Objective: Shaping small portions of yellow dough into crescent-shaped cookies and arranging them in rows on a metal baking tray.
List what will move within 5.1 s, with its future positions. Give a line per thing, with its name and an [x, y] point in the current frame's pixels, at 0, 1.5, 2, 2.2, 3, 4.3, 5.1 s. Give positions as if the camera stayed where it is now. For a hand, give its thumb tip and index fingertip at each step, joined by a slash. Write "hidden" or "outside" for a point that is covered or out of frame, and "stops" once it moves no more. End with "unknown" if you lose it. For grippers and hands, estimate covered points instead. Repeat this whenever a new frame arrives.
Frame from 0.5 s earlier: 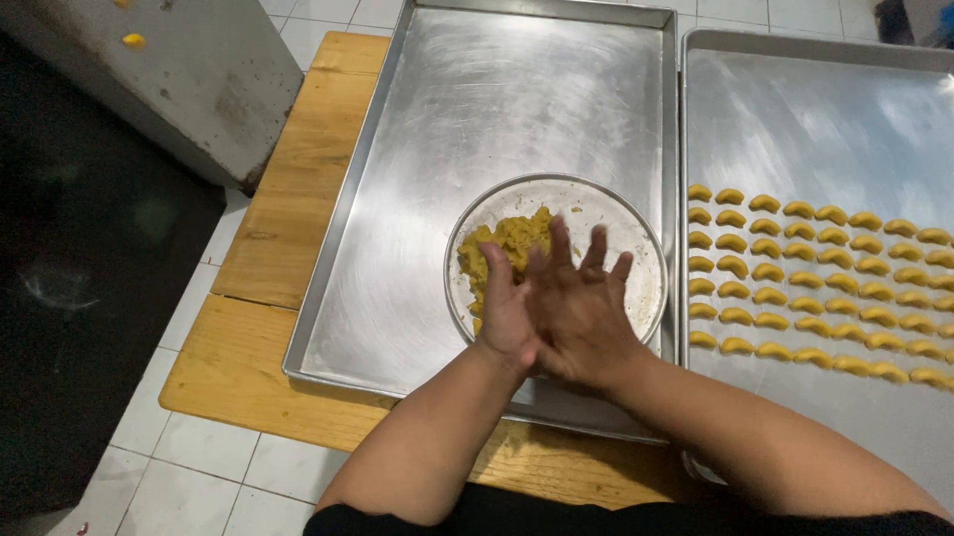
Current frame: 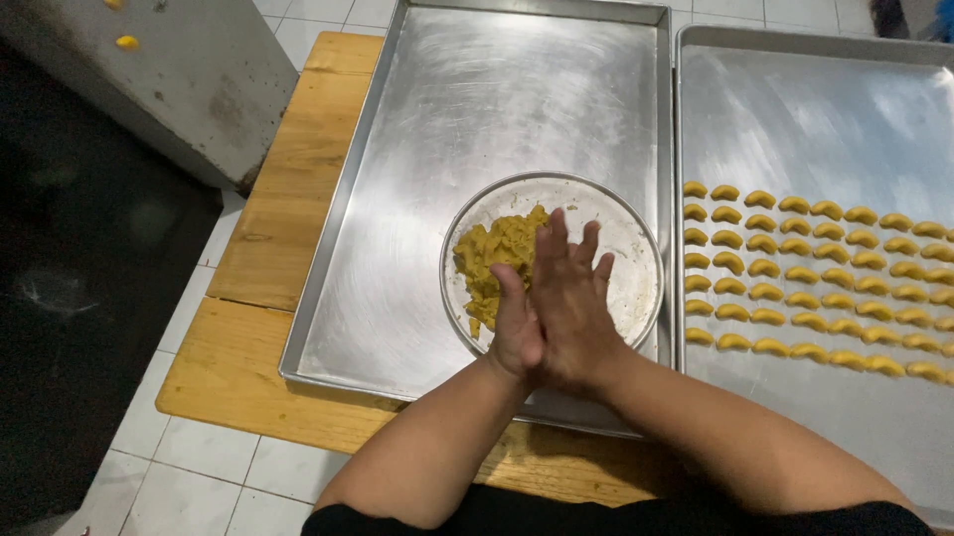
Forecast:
small yellow dough crescent: hidden hidden [557, 312] [539, 299] [557, 291] outside outside
left hand: [486, 247]/[570, 211] [500, 277]/[573, 207] [471, 259]/[585, 236] [453, 253]/[552, 217] [523, 279]/[525, 220] outside outside
right hand: [529, 364]/[541, 235] [549, 316]/[598, 206] [580, 290]/[626, 175] [558, 303]/[562, 276] [556, 292]/[553, 286] outside outside

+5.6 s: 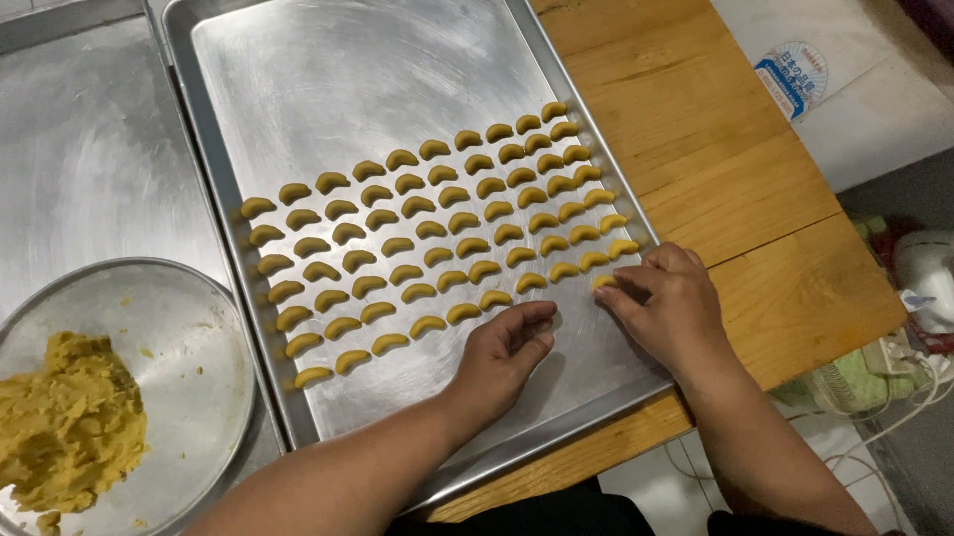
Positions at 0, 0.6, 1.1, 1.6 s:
left hand: [548, 339]/[553, 307] [497, 313]/[505, 280] outside outside
right hand: [606, 290]/[617, 275] [596, 253]/[600, 226] [285, 386]/[259, 360] [110, 419]/[61, 413]

